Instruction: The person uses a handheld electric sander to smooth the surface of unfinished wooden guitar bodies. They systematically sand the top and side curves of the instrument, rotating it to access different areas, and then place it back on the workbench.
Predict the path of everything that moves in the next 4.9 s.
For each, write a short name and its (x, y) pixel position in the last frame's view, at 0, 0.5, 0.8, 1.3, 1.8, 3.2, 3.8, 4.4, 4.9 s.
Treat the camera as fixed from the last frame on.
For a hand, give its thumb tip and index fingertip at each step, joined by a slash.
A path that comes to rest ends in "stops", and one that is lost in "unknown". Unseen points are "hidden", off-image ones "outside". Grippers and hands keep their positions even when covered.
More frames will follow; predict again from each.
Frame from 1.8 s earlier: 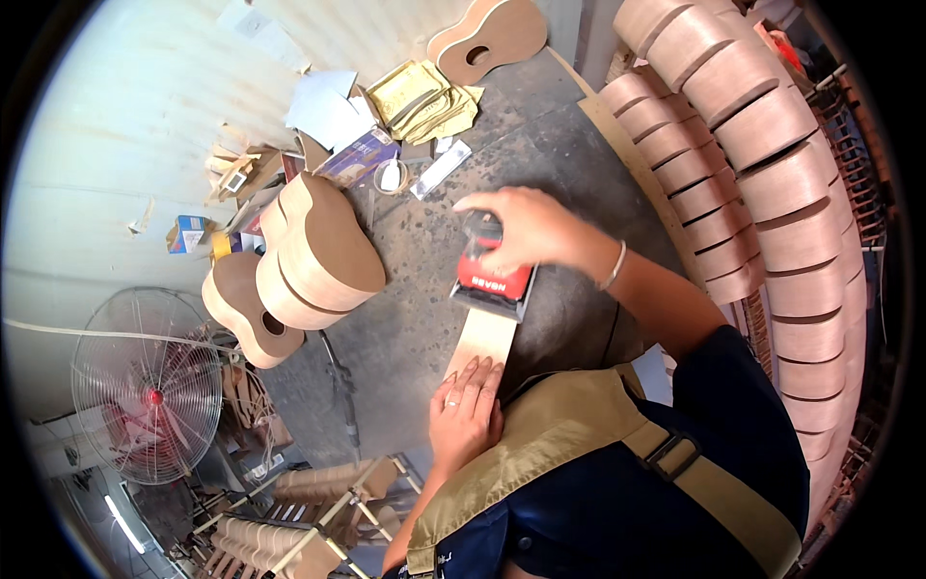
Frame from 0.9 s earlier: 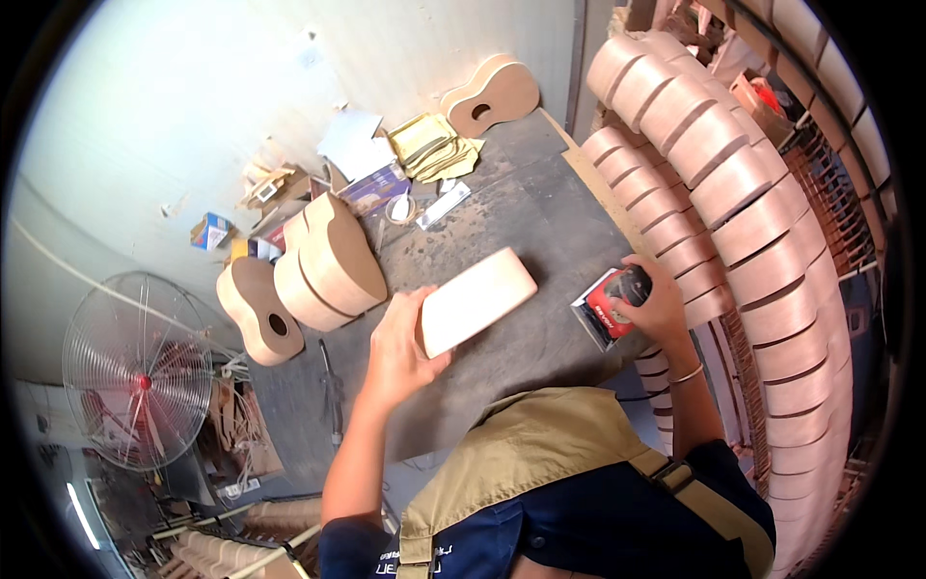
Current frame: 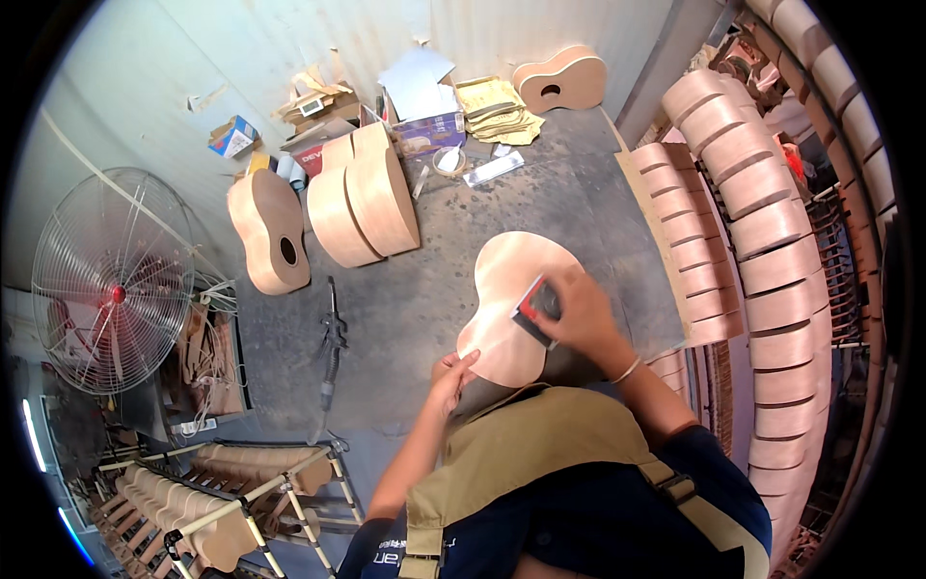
red and black electric sander: (541, 307) (461, 259) (469, 262) (511, 264) (585, 276) (450, 302) (458, 330) (494, 310) (527, 367)
right hand: (539, 311)/(545, 273) (453, 253)/(453, 219) (457, 261)/(458, 226) (505, 257)/(503, 226) (586, 276)/(597, 247) (447, 323)/(438, 276) (458, 347)/(450, 301) (486, 322)/(496, 285) (515, 390)/(526, 352)

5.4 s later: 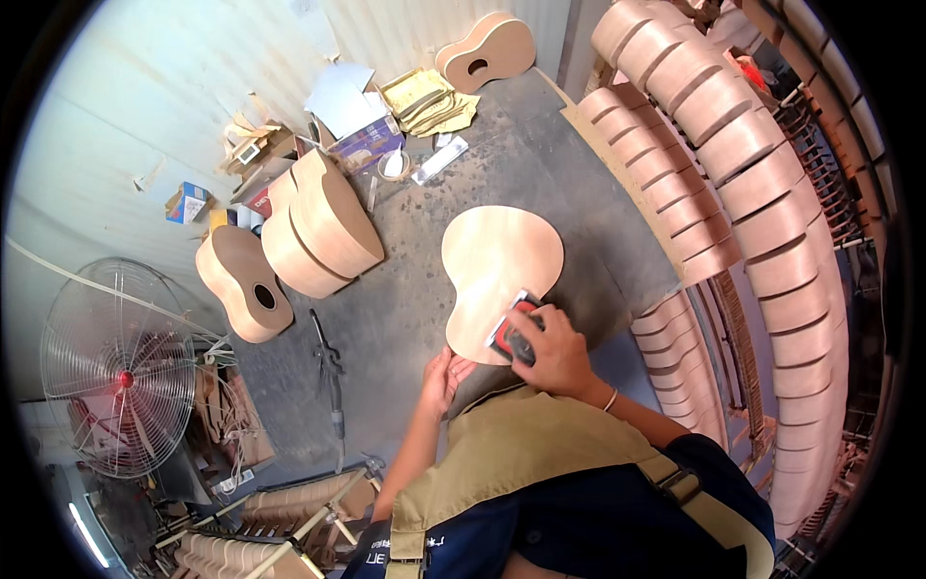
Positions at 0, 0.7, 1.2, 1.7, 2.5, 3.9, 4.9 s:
red and black electric sander: (518, 331) (605, 247) (569, 287) (561, 268) (537, 267) (586, 275) (528, 293)
light wooden guitar body: (499, 279) (486, 267) (488, 293) (483, 299) (447, 346) (464, 312) (430, 346)
left hand: (444, 346)/(464, 343) (458, 308)/(431, 313) (499, 325)/(443, 294) (488, 335)/(433, 305) (436, 421)/(395, 388) (443, 381)/(402, 327) (458, 353)/(384, 329)
right hand: (518, 361)/(506, 315) (608, 248)/(616, 206) (575, 311)/(595, 236) (565, 281)/(583, 219) (546, 254)/(549, 229) (590, 296)/(619, 236) (540, 295)/(557, 245)

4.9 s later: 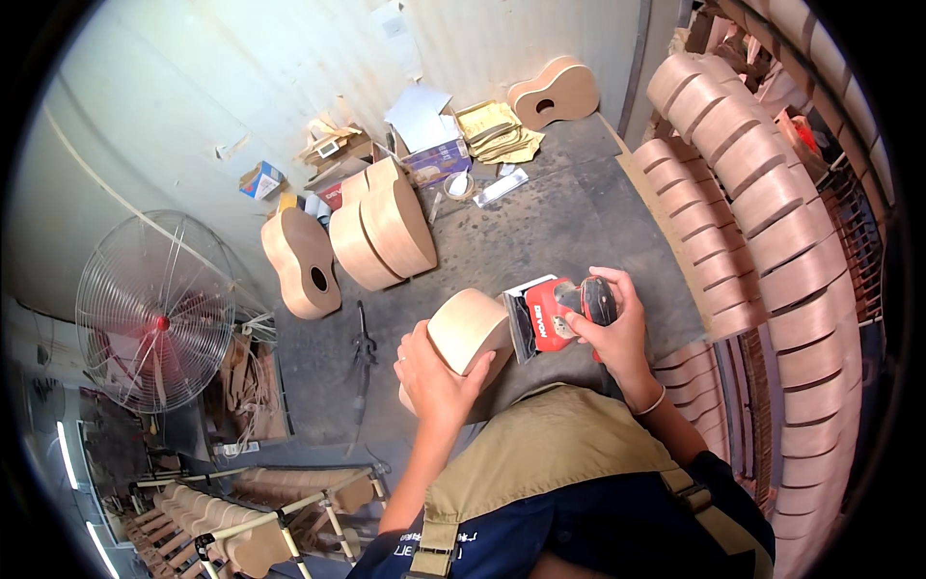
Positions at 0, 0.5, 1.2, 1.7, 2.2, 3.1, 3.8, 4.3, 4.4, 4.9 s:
red and black electric sander: (558, 313) (528, 317) (538, 328) (556, 333) (580, 353) (554, 350) (584, 314) (598, 319) (603, 332) (586, 341)
light wooden guitar body: (463, 345) (437, 365) (435, 400) (302, 366) (314, 255) (326, 247) stops
light wooden guitar body: (301, 262) (301, 262) (301, 262) (301, 262) (301, 262) (301, 262) (300, 371) (463, 362) (479, 359) (497, 348)
left hand: (487, 358)/(426, 322) (450, 391)/(383, 373) (437, 446)/(389, 425) (330, 394)/(287, 405) (332, 246)/(296, 268) (350, 307)/(315, 320) (245, 397)/(245, 394) (446, 348)/(422, 313) (484, 344)/(458, 296) (510, 345)/(488, 275)
right hand: (569, 316)/(591, 274) (538, 320)/(549, 282) (543, 321)/(547, 291) (564, 329)/(570, 296) (589, 358)/(605, 321) (564, 352)/(584, 313) (618, 310)/(592, 308) (611, 336)/(599, 320) (632, 315)/(612, 297) (599, 364)/(589, 319)

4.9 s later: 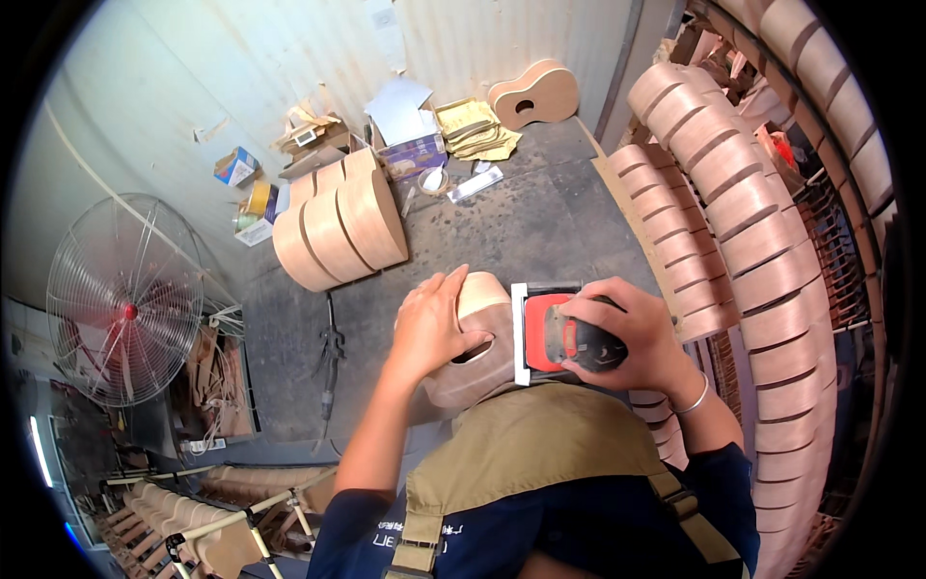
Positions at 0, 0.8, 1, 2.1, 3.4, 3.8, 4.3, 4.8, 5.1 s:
red and black electric sander: (561, 333) (525, 334) (534, 329) (537, 341) (523, 342) (534, 336) (512, 330) (507, 332) (500, 332)
light wooden guitar body: (470, 340) (463, 355) (466, 354) (466, 358) (469, 349) (460, 348) (457, 349) (457, 348) (448, 347)
left hand: (482, 339)/(461, 268) (483, 343)/(465, 278) (476, 346)/(456, 282) (463, 356)/(443, 294) (464, 358)/(451, 296) (457, 356)/(433, 291) (457, 342)/(438, 283) (462, 343)/(440, 283) (451, 344)/(428, 286)
right hand: (573, 357)/(565, 311) (547, 386)/(517, 339) (551, 372)/(525, 328) (548, 356)/(530, 307) (539, 356)/(521, 298) (545, 348)/(541, 296) (521, 390)/(504, 347) (515, 389)/(493, 351) (517, 384)/(496, 343)

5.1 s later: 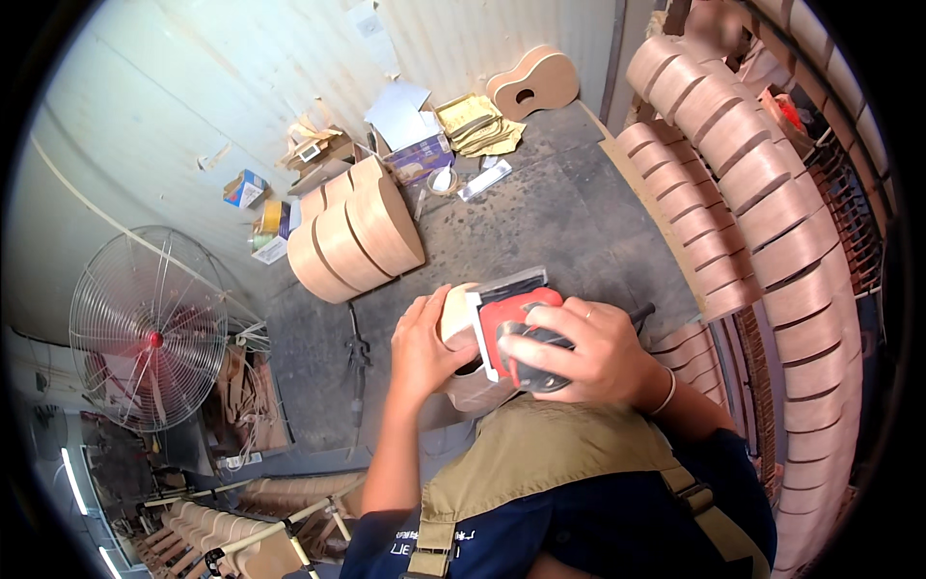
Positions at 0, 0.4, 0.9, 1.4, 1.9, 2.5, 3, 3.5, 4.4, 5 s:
red and black electric sander: (518, 331) (500, 344) (506, 346) (498, 347) (496, 353) (478, 356) (491, 364) (477, 378) (486, 362) (492, 363)
light wooden guitar body: (464, 352) (448, 353) (436, 359) (430, 361) (439, 362) (427, 370) (433, 373) stops
left hand: (472, 345)/(445, 289) (462, 354)/(426, 301) (450, 368)/(412, 319) (445, 374)/(409, 325) (436, 377)/(392, 327) (435, 384)/(386, 337) (430, 391)/(375, 350) (426, 391)/(375, 353) (435, 396)/(384, 353) (432, 393)/(376, 352)
right hand: (539, 381)/(513, 344) (523, 375)/(502, 334) (517, 362)/(508, 310) (510, 355)/(495, 301) (502, 365)/(486, 320) (490, 368)/(471, 324) (507, 376)/(477, 336) (491, 389)/(461, 351) (492, 364)/(455, 330) (506, 384)/(462, 353)

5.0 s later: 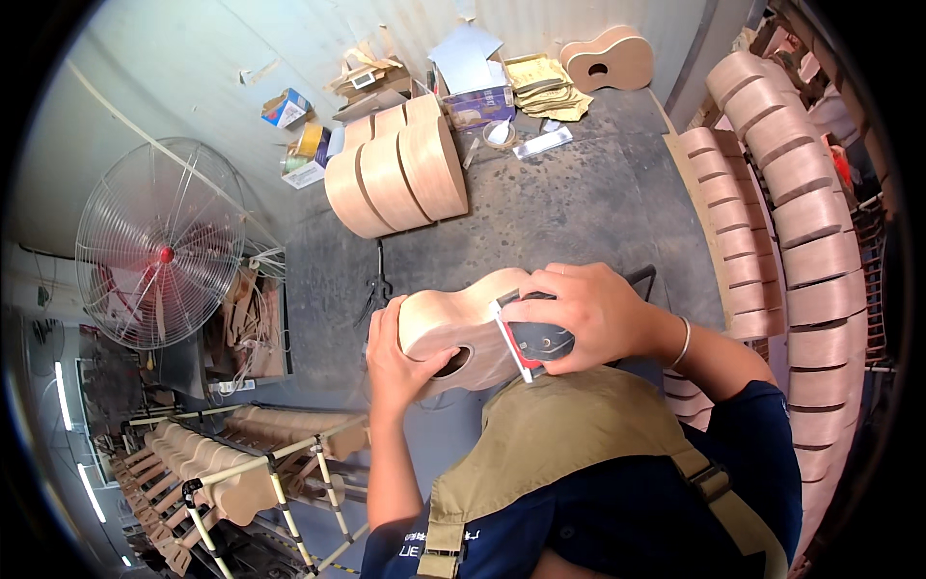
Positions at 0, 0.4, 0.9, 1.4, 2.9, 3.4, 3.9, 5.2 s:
red and black electric sander: (532, 331) (512, 336) (543, 308) (549, 308) (534, 311) (547, 304) (544, 305) (581, 298)
light wooden guitar body: (462, 333) (456, 327) (460, 329) (464, 330) (449, 331) (445, 332) (438, 336) (506, 298)
left hand: (455, 351)/(405, 297) (454, 342)/(406, 290) (448, 340)/(396, 291) (450, 342)/(400, 293) (436, 344)/(390, 296) (419, 351)/(371, 309) (410, 362)/(362, 321) (493, 319)/(468, 255)
right hand: (541, 357)/(505, 316) (530, 358)/(507, 314) (554, 337)/(526, 298) (555, 333)/(530, 292) (540, 339)/(520, 300) (553, 323)/(537, 283) (551, 318)/(543, 274) (595, 332)/(579, 291)

